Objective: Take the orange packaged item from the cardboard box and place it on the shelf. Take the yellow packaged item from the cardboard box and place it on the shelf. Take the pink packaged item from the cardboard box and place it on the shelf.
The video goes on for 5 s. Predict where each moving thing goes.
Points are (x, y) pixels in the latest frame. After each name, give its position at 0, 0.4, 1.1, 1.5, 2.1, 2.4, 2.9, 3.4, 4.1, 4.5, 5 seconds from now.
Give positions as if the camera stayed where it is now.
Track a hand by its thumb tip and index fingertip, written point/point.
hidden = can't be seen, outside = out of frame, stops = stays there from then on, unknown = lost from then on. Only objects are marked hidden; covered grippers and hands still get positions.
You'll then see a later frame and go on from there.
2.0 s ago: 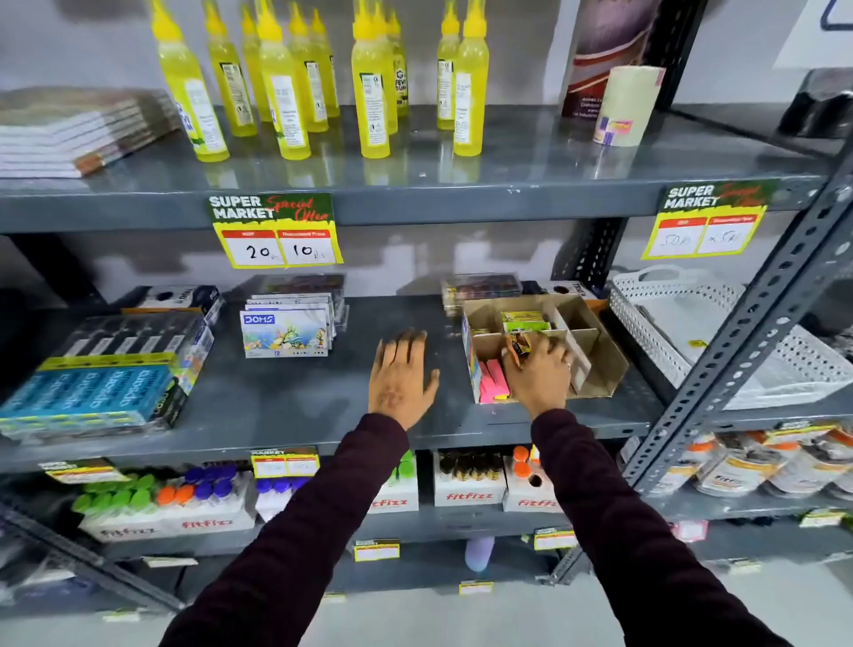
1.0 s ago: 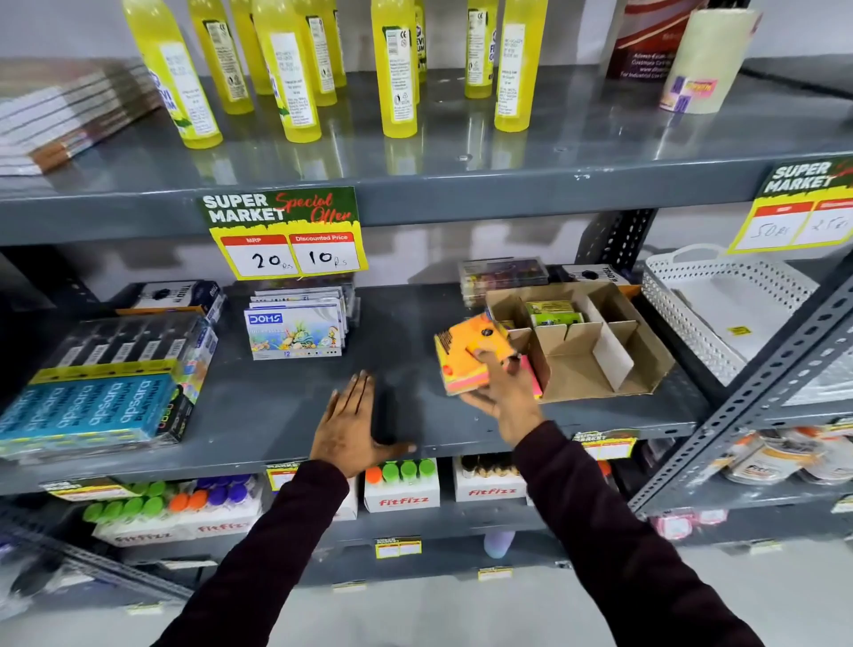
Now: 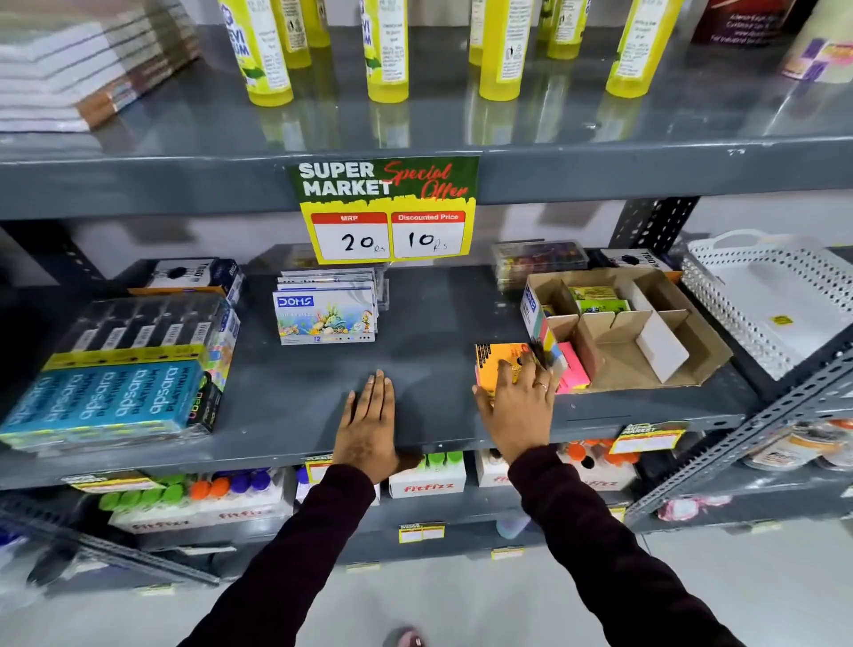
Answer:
orange sticky note pack: (503, 364) (490, 361) (452, 319) (458, 332) (464, 336) (464, 336) (464, 336) (464, 336) (464, 336) hidden hidden
yellow sticky note pack: hidden hidden (522, 365) (522, 365) (425, 361) (419, 375) (425, 367) stops
pink sticky note pack: hidden hidden hidden hidden (510, 383) (510, 383) (496, 373) (436, 396) (442, 408) stops
orange sticky note pack: hidden hidden hidden hidden hidden hidden hidden (511, 383) (467, 341) (456, 334) (464, 336)
yellow sticky note pack: hidden hidden hidden hidden hidden hidden hidden hidden hidden (490, 394) (491, 368)
right hand: (478, 386)/(507, 368) (469, 381)/(506, 356) (437, 342)/(464, 314) (454, 350)/(487, 332) (412, 377)/(436, 351) (407, 379)/(427, 356) (475, 398)/(501, 369) (420, 416)/(441, 394) (450, 366)/(486, 335) (459, 343)/(477, 332) (473, 382)/(512, 357)

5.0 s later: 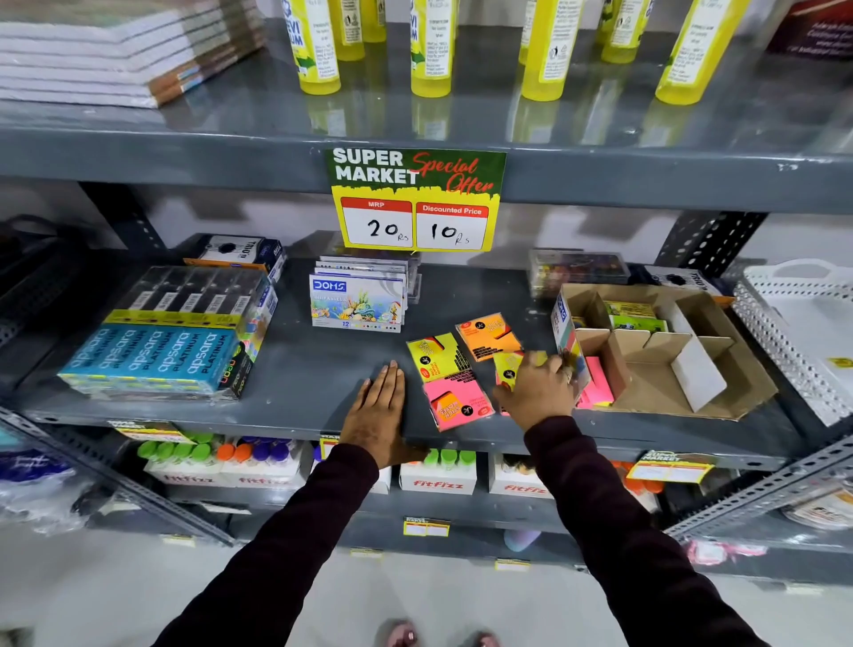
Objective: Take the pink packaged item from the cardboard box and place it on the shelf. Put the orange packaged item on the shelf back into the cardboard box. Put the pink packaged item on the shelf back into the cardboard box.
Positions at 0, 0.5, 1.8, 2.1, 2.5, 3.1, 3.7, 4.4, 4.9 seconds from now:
orange sticky note pack: (488, 337) (488, 337) (488, 337) (488, 337) (488, 337) (484, 335) (506, 314) (643, 369) (645, 378)
yellow sticky note pack: (510, 372) (428, 350) stops
pink sticky note pack: hidden (527, 392) (455, 390) (596, 351) (639, 377) (640, 385) (640, 385) hidden hidden
right hand: (491, 384)/(534, 364) (417, 371)/(443, 344) (439, 411)/(481, 364) (576, 365)/(643, 347) (629, 368)/(651, 369) (485, 338)/(507, 324) (498, 340)/(547, 315) (646, 374)/(661, 369) (429, 372)/(456, 343)

